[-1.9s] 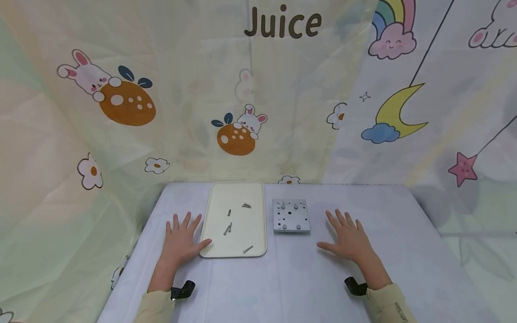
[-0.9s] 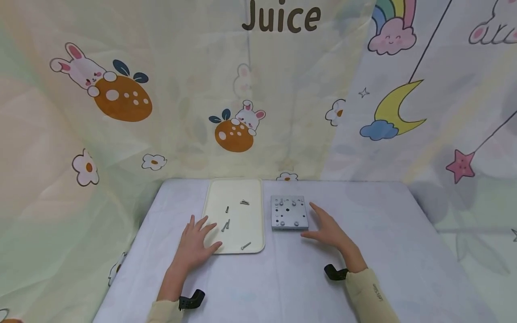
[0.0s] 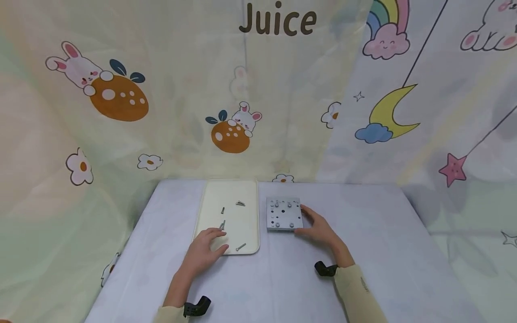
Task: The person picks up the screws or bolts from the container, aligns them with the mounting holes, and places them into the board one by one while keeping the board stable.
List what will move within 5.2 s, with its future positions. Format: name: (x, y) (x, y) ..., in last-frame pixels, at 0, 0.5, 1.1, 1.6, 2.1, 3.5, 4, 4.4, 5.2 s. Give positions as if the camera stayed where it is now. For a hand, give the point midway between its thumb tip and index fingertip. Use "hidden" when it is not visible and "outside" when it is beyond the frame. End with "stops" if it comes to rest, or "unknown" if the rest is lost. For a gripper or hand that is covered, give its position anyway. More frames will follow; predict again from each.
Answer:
long silver screw: (241, 247) (241, 247) (241, 246) (239, 240) (239, 240) (259, 220) (268, 217) (273, 219) (272, 220)
left hand: (227, 242) (232, 243) (238, 245) (236, 244) (236, 242) (259, 221) (268, 218) (275, 219) (275, 219)

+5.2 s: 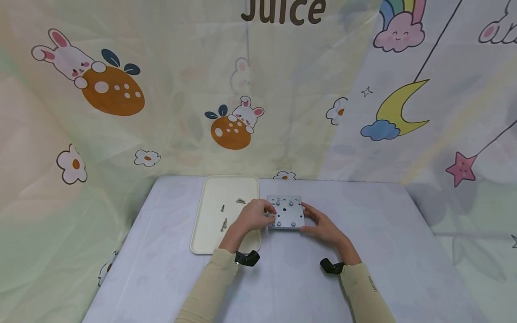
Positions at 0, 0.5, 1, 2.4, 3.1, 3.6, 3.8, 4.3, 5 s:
silver screw: (222, 228) (222, 228) (222, 228) (222, 228) (223, 225) (222, 223) (227, 219) (244, 212) (261, 209)
left hand: (276, 218) (266, 220) (247, 225) (222, 232) (222, 229) (223, 224) (226, 221) (244, 214) (261, 209)

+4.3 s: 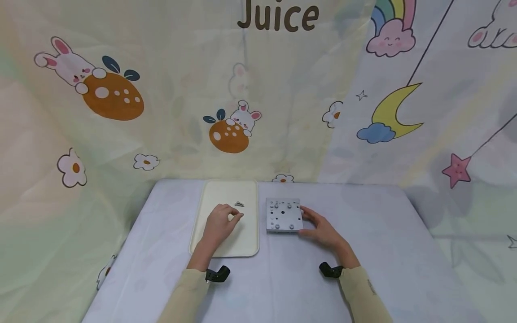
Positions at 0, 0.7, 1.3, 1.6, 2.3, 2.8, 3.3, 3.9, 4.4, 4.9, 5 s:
silver screw: (242, 214) (259, 211) (273, 213) (276, 212) (277, 214) hidden hidden hidden (277, 217) stops
left hand: (242, 217) (259, 211) (273, 213) (276, 213) (280, 213) (282, 212) (281, 213) (281, 213) (264, 213) (236, 215) (232, 215)

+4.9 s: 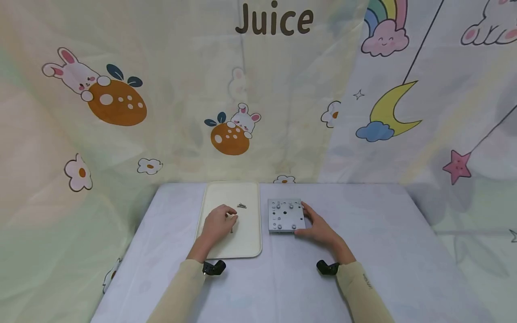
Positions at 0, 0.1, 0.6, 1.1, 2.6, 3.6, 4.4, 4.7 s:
silver screw: (232, 229) (232, 229) (232, 229) (232, 228) (242, 220) (270, 206) (275, 210) (274, 212)
left hand: (238, 216) (234, 216) (228, 222) (233, 232) (242, 220) (270, 206) (276, 210) (275, 211)

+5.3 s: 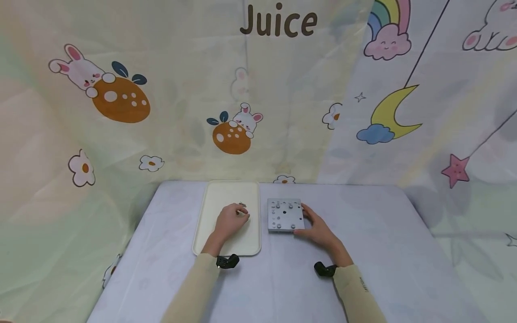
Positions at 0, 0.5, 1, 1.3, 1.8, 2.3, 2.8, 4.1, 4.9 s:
short dark screw: (225, 211) (225, 211) (225, 211) (225, 211) (227, 208) (238, 201) (253, 199) (275, 200) (275, 201)
left hand: (249, 216) (219, 212) (223, 214) (225, 213) (227, 209) (237, 203) (254, 199) (277, 200) (277, 201)

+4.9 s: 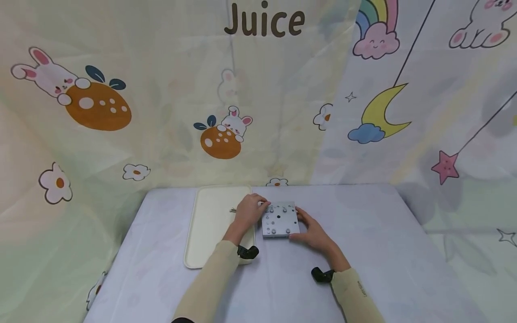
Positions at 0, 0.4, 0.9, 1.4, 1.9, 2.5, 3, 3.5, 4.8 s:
silver screw: (233, 211) (231, 211) (229, 211) (228, 212) (229, 212) (231, 210) (238, 207) (258, 205) (279, 206)
left hand: (270, 205) (254, 209) (231, 214) (226, 214) (226, 213) (228, 212) (240, 208) (258, 202) (281, 205)

